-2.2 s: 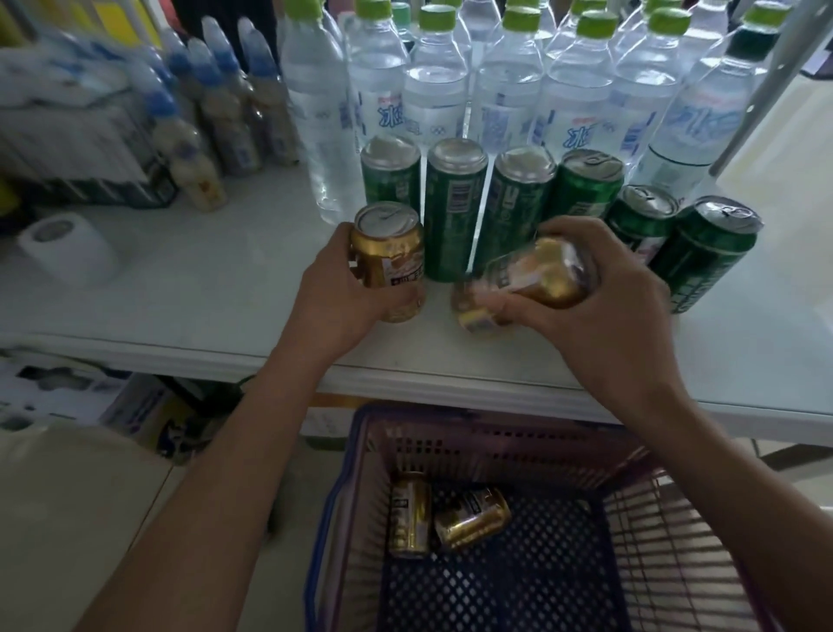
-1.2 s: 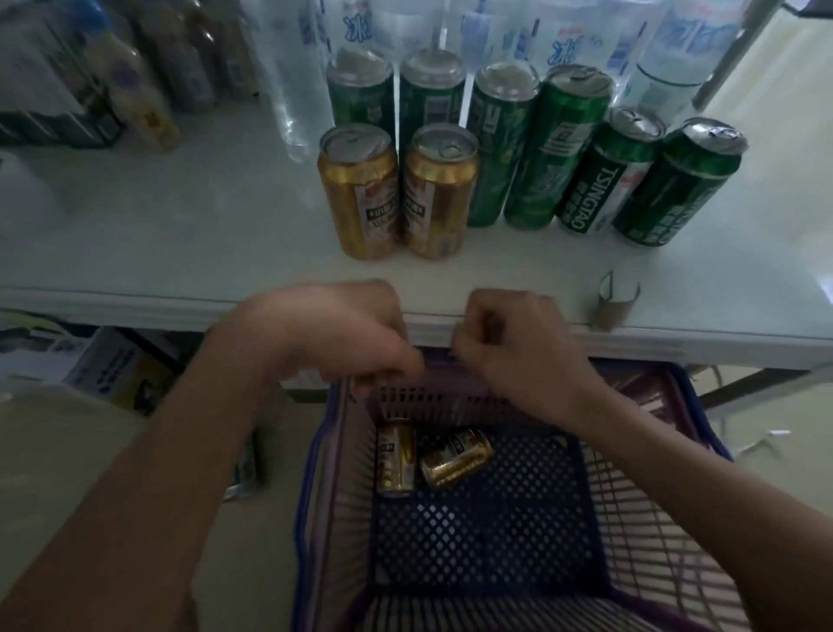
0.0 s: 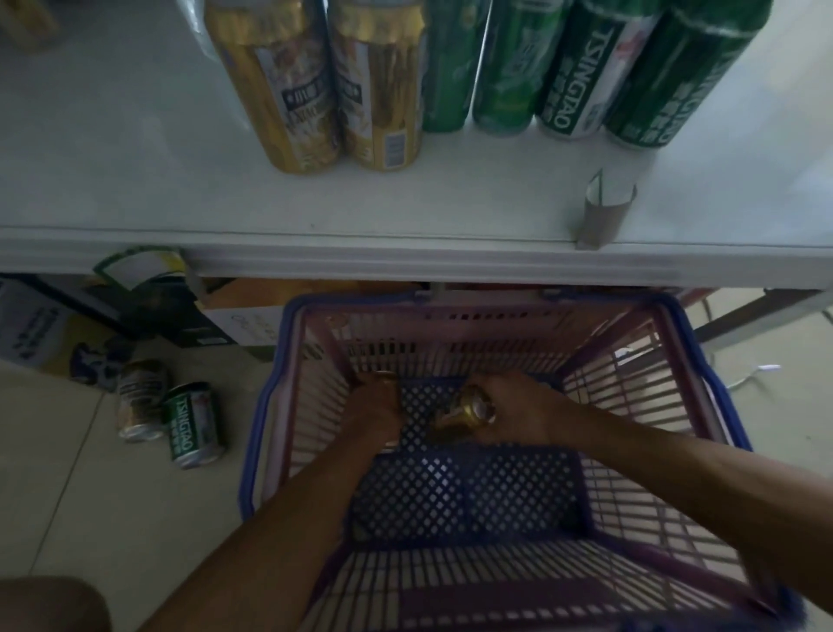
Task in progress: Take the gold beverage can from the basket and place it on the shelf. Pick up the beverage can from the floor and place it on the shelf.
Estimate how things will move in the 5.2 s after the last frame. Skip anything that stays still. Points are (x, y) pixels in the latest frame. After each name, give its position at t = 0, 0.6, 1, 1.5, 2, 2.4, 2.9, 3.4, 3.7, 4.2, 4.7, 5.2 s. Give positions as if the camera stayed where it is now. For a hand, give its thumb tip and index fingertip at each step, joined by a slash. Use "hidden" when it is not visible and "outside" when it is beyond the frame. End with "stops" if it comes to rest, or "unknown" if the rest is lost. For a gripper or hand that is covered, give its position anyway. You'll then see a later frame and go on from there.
gold beverage can: (385, 410) (401, 407) (462, 250) (501, 83) (486, 88) (473, 76) (469, 88) (460, 90) (458, 76) stops
gold beverage can: (461, 416) (547, 323) (652, 186) (633, 105) (601, 105) (566, 94) (566, 91) (559, 85) (553, 86) (553, 82) (553, 77) (550, 69)
left hand: (408, 406)/(359, 373) (410, 429)/(395, 389) (453, 332)/(463, 230) (541, 158)/(467, 57) (525, 152)/(429, 154) (500, 149)/(442, 201) (492, 151)/(444, 217) (474, 155)/(443, 210) (443, 19)/outside (372, 87)/outside (410, 45)/outside (221, 49)/(198, 89)
right hand: (472, 441)/(467, 403) (548, 354)/(557, 254) (647, 200)/(675, 70) (595, 133)/(676, 21) (554, 153)/(589, 116) (540, 178)/(563, 143) (542, 176)/(562, 140) (533, 167)/(560, 136) (518, 175)/(548, 144) (510, 166)/(547, 147) (506, 166)/(558, 132) (526, 189)/(599, 133)

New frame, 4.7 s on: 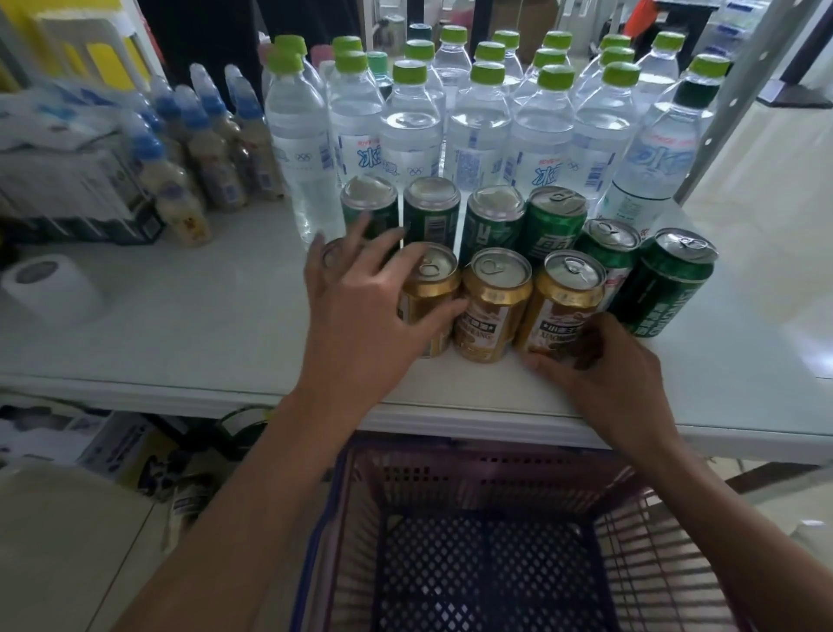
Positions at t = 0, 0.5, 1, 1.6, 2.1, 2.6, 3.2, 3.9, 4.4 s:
gold beverage can: (190, 508) (190, 508) (190, 508) (190, 508) (188, 512) (148, 501) (458, 372) (676, 348) (683, 333)
green Tsingtao can: (232, 545) (232, 545) (232, 545) (232, 545) (242, 525) (222, 495) (738, 378) (727, 334) (729, 331)
left hand: (464, 300)/(426, 244) (346, 305)/(330, 331) (259, 435)/(220, 462) (178, 512)/(150, 519) (200, 508)/(170, 503) (179, 511)/(176, 467) (471, 423)/(456, 319) (699, 388)/(633, 300) (692, 367)/(619, 278)
right hand: (529, 355)/(568, 328) (545, 376)/(599, 340) (283, 475)/(286, 458) (210, 543)/(232, 518) (230, 535)/(262, 494) (193, 566)/(230, 446) (676, 448)/(703, 334) (665, 369)/(719, 328) (662, 372)/(706, 336)

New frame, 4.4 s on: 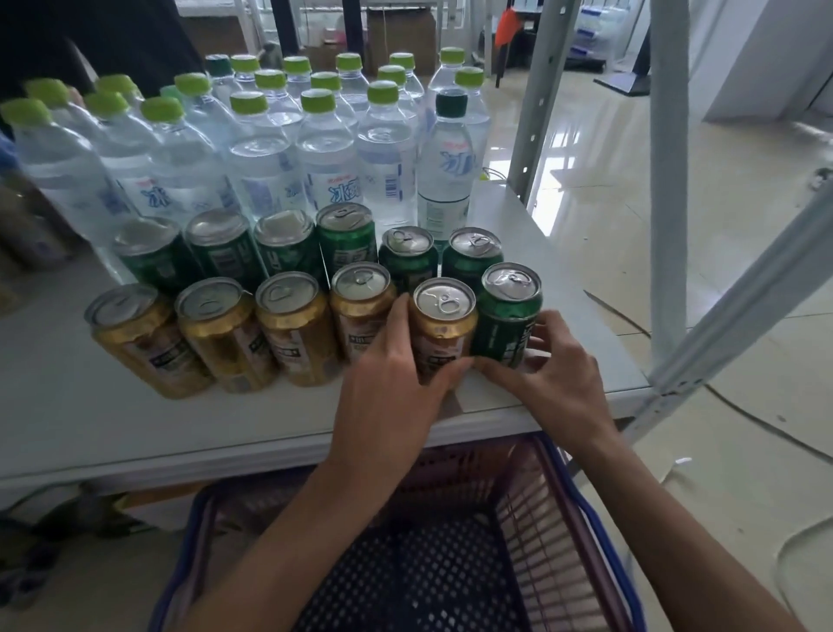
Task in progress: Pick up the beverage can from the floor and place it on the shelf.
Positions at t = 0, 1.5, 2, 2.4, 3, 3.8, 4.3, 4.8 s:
gold beverage can: (441, 330) (392, 318) stops
green Tsingtao can: (504, 317) (449, 300) stops
left hand: (474, 357)/(406, 283) (389, 341)/(386, 290) (366, 337)/(372, 284) (307, 311)/(307, 277) (304, 323)/(311, 284) (341, 344)/(366, 295) (293, 314)/(295, 289) (341, 332)/(351, 289)
right hand: (473, 362)/(512, 320) (438, 350)/(461, 280) (433, 353)/(457, 288) (426, 324)/(444, 274) (374, 322)/(372, 321) (415, 317)/(410, 274) (480, 294)/(477, 262) (406, 327)/(409, 276)

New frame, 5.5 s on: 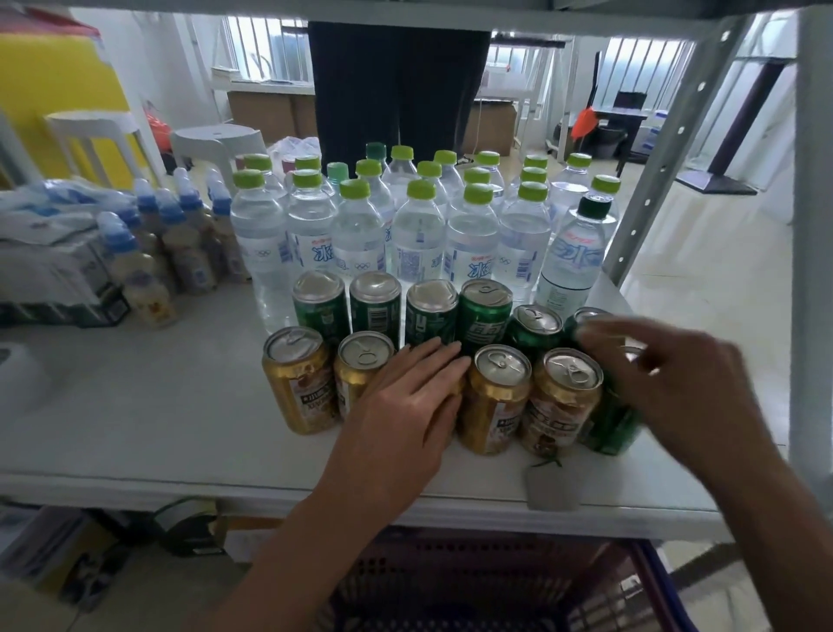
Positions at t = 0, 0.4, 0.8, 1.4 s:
left hand: (455, 394)/(462, 353) (456, 401)/(448, 354) (457, 395)/(448, 353) (381, 347)/(366, 322)
right hand: (581, 341)/(573, 325) (592, 331)/(582, 307) (462, 323)/(468, 274) (463, 311)/(459, 289)

